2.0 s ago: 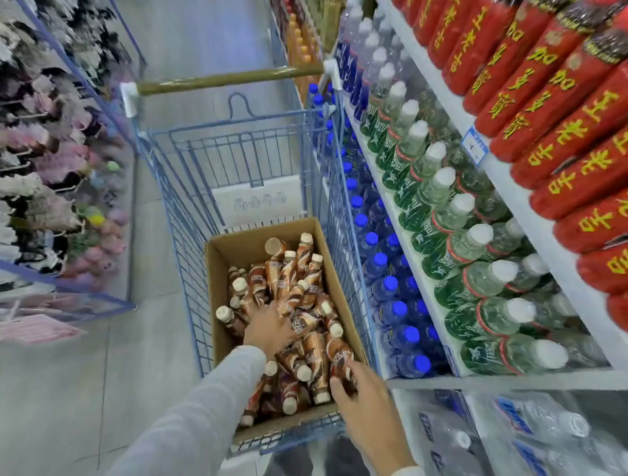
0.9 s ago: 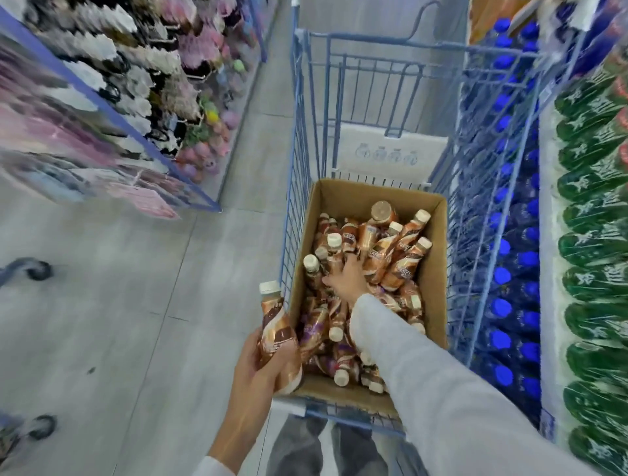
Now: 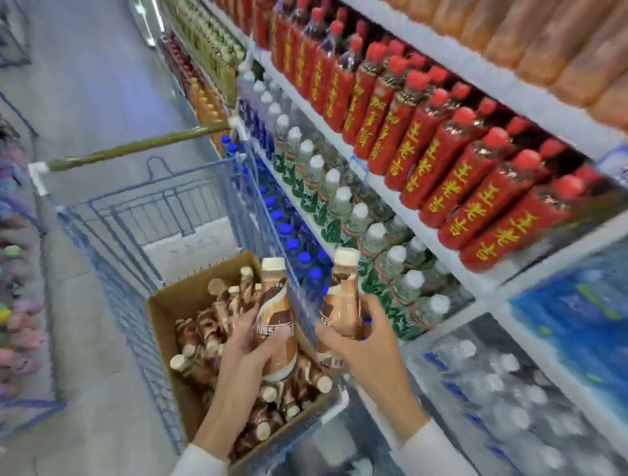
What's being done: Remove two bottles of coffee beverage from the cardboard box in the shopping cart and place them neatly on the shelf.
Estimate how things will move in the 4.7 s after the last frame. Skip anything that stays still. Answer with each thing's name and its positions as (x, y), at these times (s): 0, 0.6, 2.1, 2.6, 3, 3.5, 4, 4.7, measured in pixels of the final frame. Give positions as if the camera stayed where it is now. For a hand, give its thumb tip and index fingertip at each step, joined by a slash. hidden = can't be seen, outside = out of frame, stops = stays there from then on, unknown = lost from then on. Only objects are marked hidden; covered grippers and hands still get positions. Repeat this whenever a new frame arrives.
brown Nescafe coffee bottle: (276, 319) outside outside outside outside outside outside outside
brown Nescafe coffee bottle: (339, 308) outside outside outside outside outside outside outside
left hand: (287, 334)/(284, 307) outside outside outside outside outside outside outside
right hand: (317, 327)/(338, 304) outside outside outside outside outside outside outside

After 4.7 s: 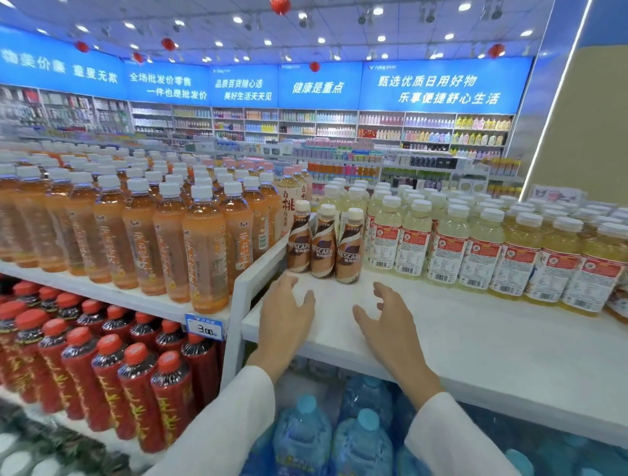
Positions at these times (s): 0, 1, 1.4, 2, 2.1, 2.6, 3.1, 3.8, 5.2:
brown Nescafe coffee bottle: hidden outside outside outside outside hidden hidden outside (378, 292)
brown Nescafe coffee bottle: hidden outside outside outside outside outside outside outside (436, 305)
left hand: (311, 290)/(296, 275) outside outside outside outside unknown
right hand: (356, 305)/(375, 281) outside outside outside outside outside outside outside (412, 336)/(441, 304)

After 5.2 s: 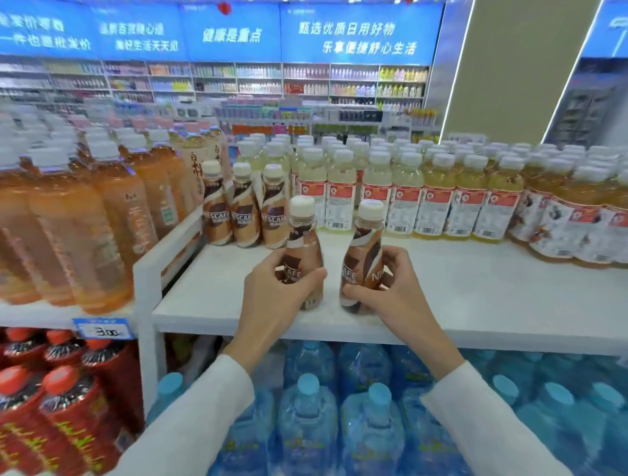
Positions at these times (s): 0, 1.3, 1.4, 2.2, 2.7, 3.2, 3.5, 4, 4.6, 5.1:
brown Nescafe coffee bottle: (303, 253) (309, 219) (310, 216) (304, 212) stops
brown Nescafe coffee bottle: (362, 257) (340, 219) (341, 216) (333, 211) (334, 203) stops
left hand: (324, 271)/(307, 258) (325, 248)/(303, 234) (323, 244)/(298, 235) (317, 235)/(292, 233) (314, 242)/(289, 235) (259, 322)/(247, 302) (138, 453)/(127, 428) outside outside outside
right hand: (343, 293)/(369, 254) (337, 255)/(346, 233) (337, 251)/(346, 230) (331, 245)/(338, 221) (343, 251)/(349, 232) (332, 322)/(333, 295) (248, 410)/(247, 378) outside outside outside

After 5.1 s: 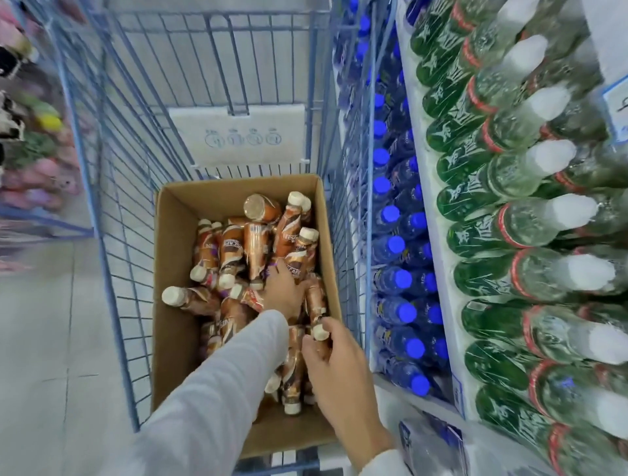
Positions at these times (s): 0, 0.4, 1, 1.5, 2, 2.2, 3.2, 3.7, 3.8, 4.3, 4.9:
brown Nescafe coffee bottle: (297, 260) (262, 274) (197, 314) (231, 322) hidden hidden hidden hidden hidden hidden hidden
brown Nescafe coffee bottle: (287, 225) (287, 225) (276, 231) (336, 317) hidden hidden hidden hidden hidden hidden hidden
left hand: (308, 281)/(283, 266) (280, 291)/(265, 275) (219, 337)/(213, 311) (251, 367)/(260, 316) unknown
right hand: (308, 331)/(321, 311) (288, 282)/(300, 270) (261, 251)/(290, 237) (306, 350)/(333, 309) unknown

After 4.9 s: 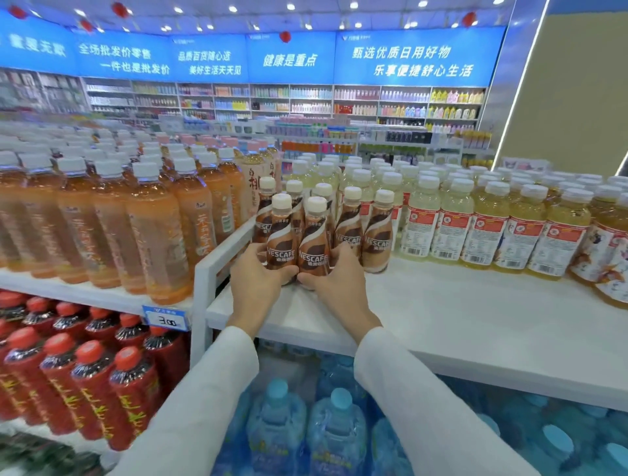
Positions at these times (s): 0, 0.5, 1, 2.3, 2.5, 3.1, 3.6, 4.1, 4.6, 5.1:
brown Nescafe coffee bottle: (281, 238) (257, 228) stops
brown Nescafe coffee bottle: (313, 243) (287, 231) stops
left hand: (302, 265)/(274, 246) (270, 252)/(248, 247) (266, 249)/(253, 242) (260, 265)/(243, 256) (244, 302)/(226, 288) outside outside outside outside outside
right hand: (295, 274)/(323, 254) (271, 260)/(297, 244) (270, 258)/(297, 243) (288, 282)/(301, 264) (299, 309)/(304, 285) outside outside outside outside outside

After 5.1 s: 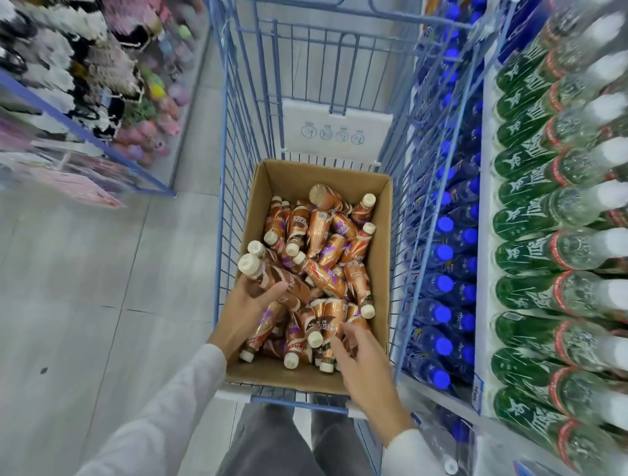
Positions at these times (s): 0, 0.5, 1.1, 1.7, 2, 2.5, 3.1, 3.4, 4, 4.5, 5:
brown Nescafe coffee bottle: (276, 281) (230, 308) (223, 286) outside outside hidden hidden hidden hidden hidden hidden
brown Nescafe coffee bottle: (266, 256) (268, 262) (293, 271) outside hidden hidden hidden hidden hidden hidden hidden
left hand: (288, 283)/(278, 273) (226, 297)/(234, 287) (227, 268)/(237, 259) outside unknown
right hand: (334, 336)/(338, 322) (257, 279)/(271, 243) (268, 275)/(299, 255) outside unknown

